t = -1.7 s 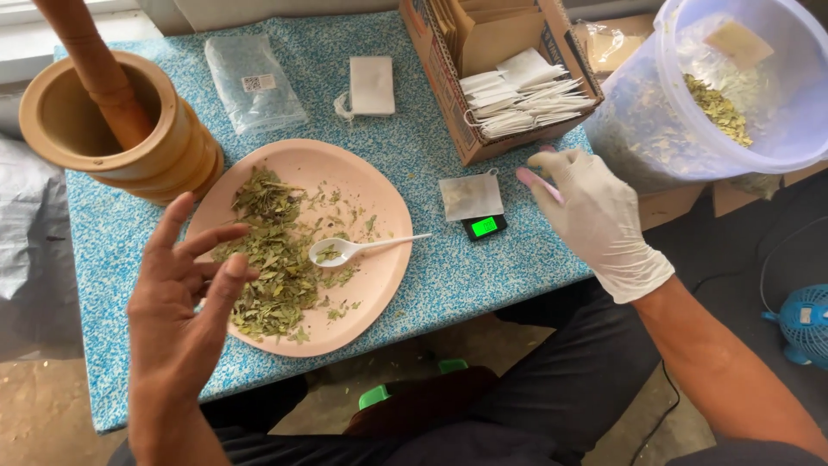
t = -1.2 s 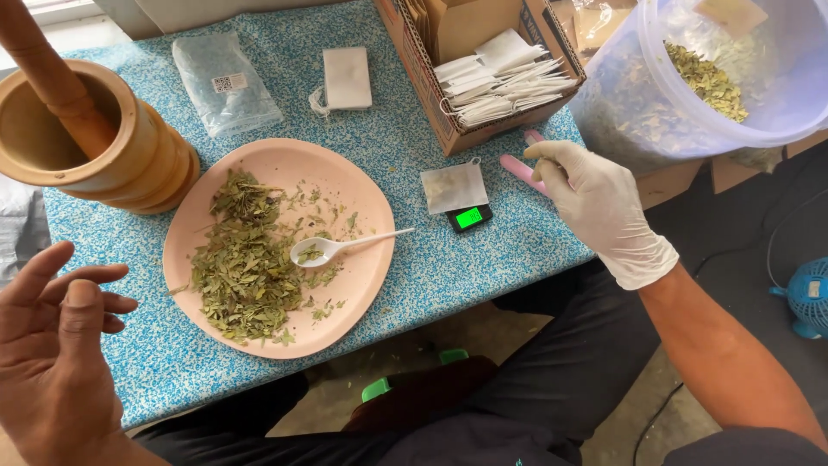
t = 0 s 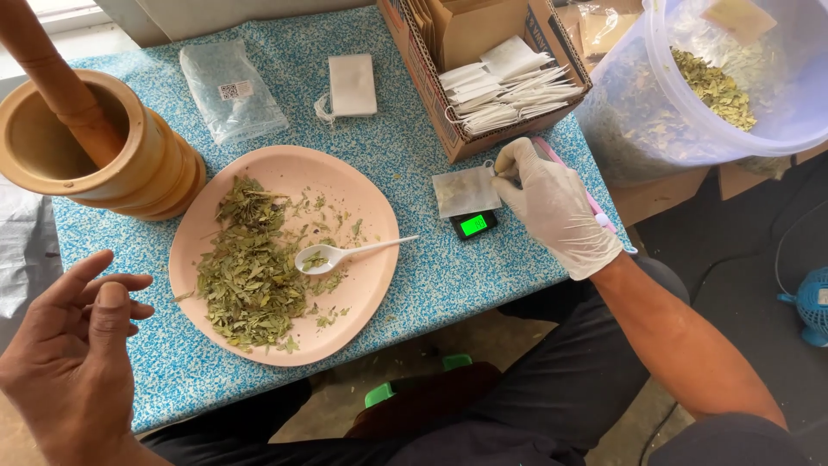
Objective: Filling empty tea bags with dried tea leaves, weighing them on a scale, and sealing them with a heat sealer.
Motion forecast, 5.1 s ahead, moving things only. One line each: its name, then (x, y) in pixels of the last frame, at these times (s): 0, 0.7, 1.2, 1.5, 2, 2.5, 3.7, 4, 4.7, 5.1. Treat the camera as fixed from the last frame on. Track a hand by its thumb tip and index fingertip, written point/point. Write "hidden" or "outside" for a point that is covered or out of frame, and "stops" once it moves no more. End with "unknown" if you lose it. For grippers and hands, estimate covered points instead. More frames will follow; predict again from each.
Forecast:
white tea bag with leaves: (466, 192) (466, 192) (466, 192) (465, 191) (437, 197) (301, 269) (194, 248) (214, 257) (271, 260) (284, 265)
white plastic spoon: (344, 252) (344, 252) (344, 252) (344, 252) (344, 252) hidden (338, 249) (343, 244) (331, 229) (333, 244)
left hand: (117, 282)/(102, 254) (113, 284)/(102, 257) (119, 283)/(108, 257) (121, 284)/(106, 257) (255, 290)/(234, 252) (304, 297)/(272, 245) (159, 266)/(174, 237) (178, 273)/(191, 242) (245, 275)/(239, 236) (243, 293)/(230, 219)
right hand: (498, 183)/(503, 172) (505, 178)/(507, 172) (497, 184)/(504, 172) (497, 187)/(500, 172) (475, 196)/(457, 129) (342, 270)/(295, 164) (348, 251)/(346, 224) (365, 237)/(354, 233) (357, 226)/(328, 211) (359, 238)/(326, 234)

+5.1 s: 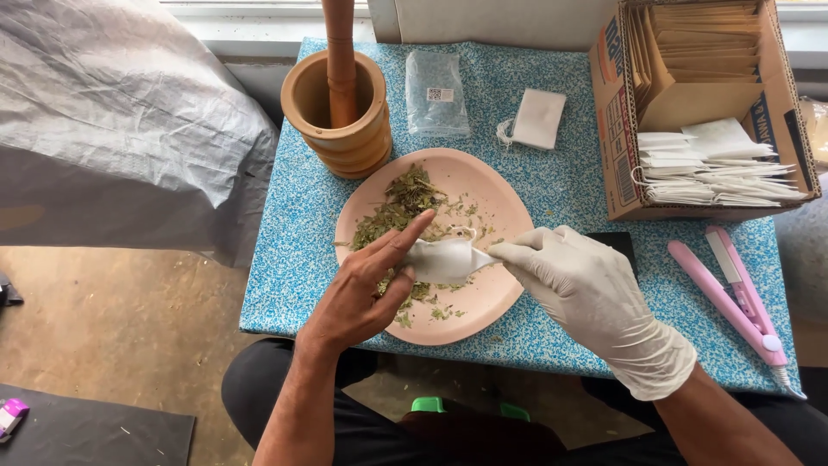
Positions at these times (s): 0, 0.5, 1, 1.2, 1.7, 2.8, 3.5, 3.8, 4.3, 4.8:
white tea bag with leaves: (440, 260) (447, 270) (440, 271) (442, 264) (438, 264) (383, 227) (521, 277) (622, 249) stops
white plastic spoon: (486, 259) (484, 268) (485, 269) (486, 265) (487, 266) (488, 257) (515, 266) (531, 272) stops
left hand: (406, 270)/(426, 209) (428, 267)/(429, 253) (426, 285)/(437, 250) (425, 273)/(428, 257) (425, 276)/(431, 258) (372, 245)/(371, 193) (507, 301)/(517, 242) (446, 263)/(432, 195) (369, 233)/(346, 176) (300, 219)/(299, 190)
right hand: (514, 264)/(489, 250) (507, 273)/(487, 259) (507, 276)/(488, 261) (511, 272)/(491, 256) (513, 275)/(493, 258) (509, 264)/(500, 259) (550, 296)/(570, 224) (659, 261)/(655, 215) (735, 251)/(774, 234) (734, 284)/(738, 265)

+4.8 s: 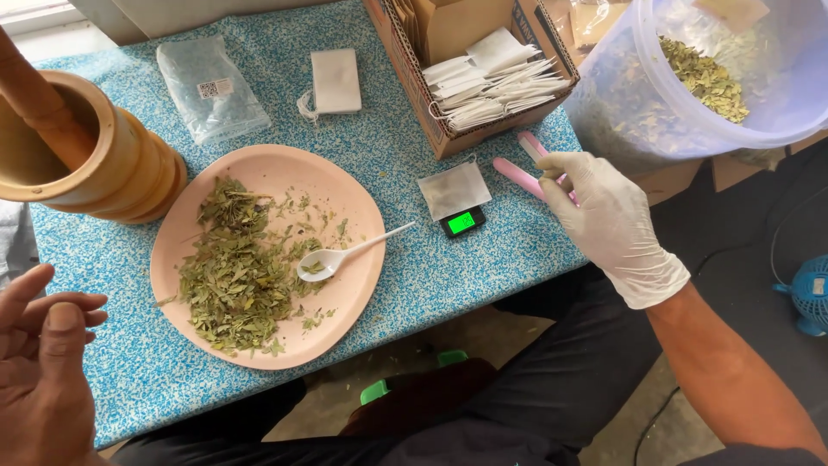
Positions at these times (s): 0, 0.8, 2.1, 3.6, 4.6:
white tea bag with leaves: (454, 190) (452, 193) (265, 241) (373, 196) (374, 200)
pink heat sealer: (540, 179) (540, 179) (540, 179) (419, 168) (417, 170)
left hand: (63, 307)/(50, 272) (91, 305)/(70, 270) (237, 256)/(268, 247) (375, 205)/(348, 141) (372, 217)/(329, 136)
right hand: (548, 183)/(544, 165) (489, 193)/(496, 179) (534, 180)/(569, 152) (436, 192)/(414, 148) (422, 192)/(402, 149)

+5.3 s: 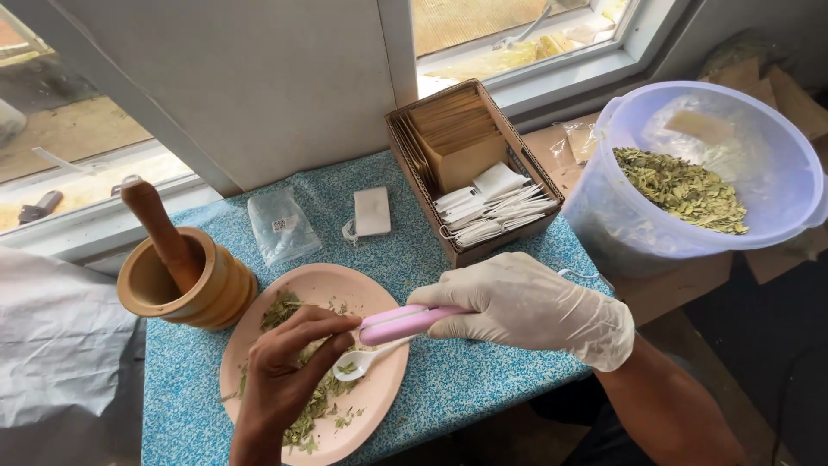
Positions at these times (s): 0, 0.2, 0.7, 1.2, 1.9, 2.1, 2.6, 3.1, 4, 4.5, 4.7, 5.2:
white tea bag with leaves: (382, 343) (402, 363) (364, 341) (363, 325) (343, 336) (356, 332) (361, 333) (364, 335) hidden hidden hidden hidden
pink heat sealer: (427, 317) (422, 337) (393, 314) (390, 304) (382, 308) (385, 303) (388, 305) (387, 306) (379, 310) stops
left hand: (352, 342)/(361, 322) (345, 333)/(351, 314) (341, 321)/(365, 300) (356, 322)/(357, 292) (351, 343)/(343, 284) (361, 330)/(366, 306) (356, 329)/(366, 312) (359, 326)/(369, 318) (357, 326)/(364, 304) stops
right hand: (430, 328)/(409, 307) (427, 347)/(403, 325) (402, 329)/(372, 301) (400, 318)/(378, 284) (398, 324)/(372, 282) (403, 324)/(377, 282) (407, 328)/(379, 281) (403, 327)/(374, 281) (394, 326)/(373, 284) stops

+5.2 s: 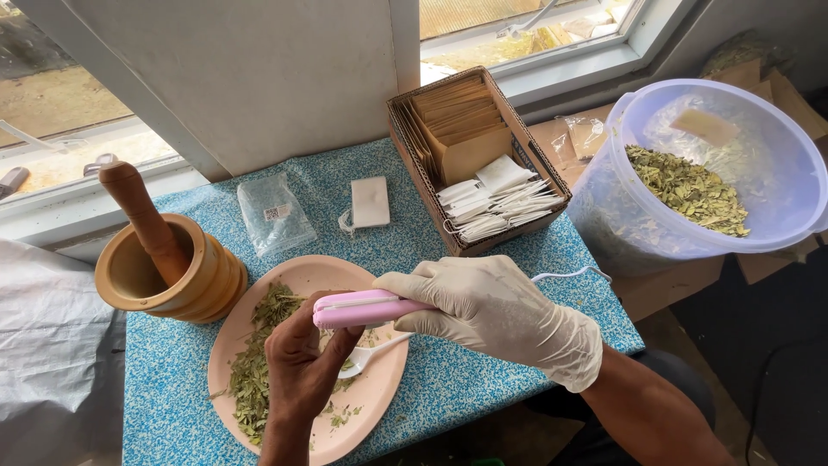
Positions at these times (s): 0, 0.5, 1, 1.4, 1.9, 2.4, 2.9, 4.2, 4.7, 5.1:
white tea bag with leaves: hidden (369, 327) (344, 317) (323, 308) (319, 316) (346, 351) (374, 389) (465, 146) (448, 190) (453, 199)
pink heat sealer: (384, 307) (387, 309) (407, 322) (505, 315) (562, 285) (558, 296) stops
left hand: (362, 320)/(361, 303) (362, 322)/(366, 306) (375, 336)/(380, 318) (319, 320)/(324, 303) (321, 322)/(320, 312) (332, 361)/(352, 350) (372, 388)/(368, 400) (279, 356)/(295, 340) (275, 368)/(288, 355) (269, 364)/(279, 352)
right hand: (399, 325)/(377, 279) (401, 325)/(380, 281) (419, 341)/(398, 297) (503, 322)/(481, 276) (559, 313)/(566, 274) (557, 299)/(566, 277) (378, 402)/(343, 378) (478, 136)/(476, 138) (441, 181)/(465, 190) (446, 185)/(477, 198)

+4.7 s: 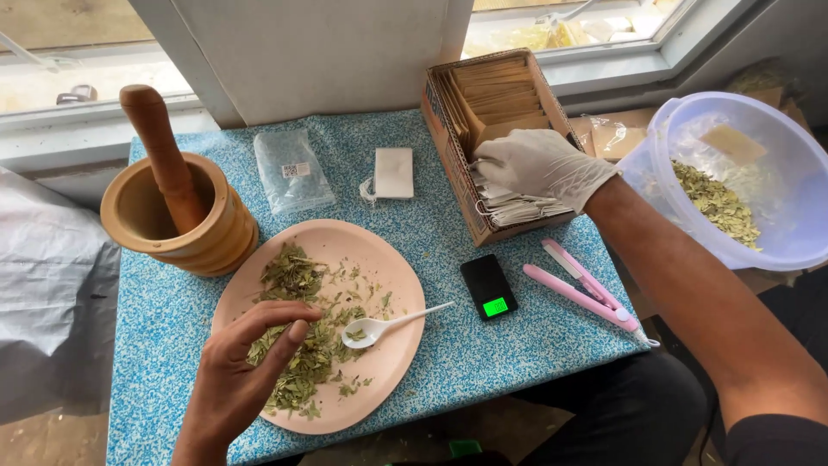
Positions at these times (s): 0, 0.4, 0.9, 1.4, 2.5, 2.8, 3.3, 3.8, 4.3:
empty white tea bag: (393, 172) (393, 172) (393, 172) (393, 172) (396, 173) (399, 172) (400, 173) (397, 176) (372, 169)
left hand: (305, 330)/(317, 319) (298, 326)/(307, 315) (275, 309)/(282, 304) (227, 297)/(255, 292) (237, 301)/(255, 290) (222, 306)/(242, 293) (229, 310)/(241, 294) (243, 309)/(252, 294) (279, 316)/(280, 294)
right hand: (480, 162)/(500, 175) (484, 166)/(510, 184) (513, 136)/(492, 131) (406, 318)/(401, 301) (406, 200)/(404, 181) (406, 193)/(417, 192) (409, 187)/(421, 177) (404, 168)/(409, 166) (373, 158)/(349, 119)

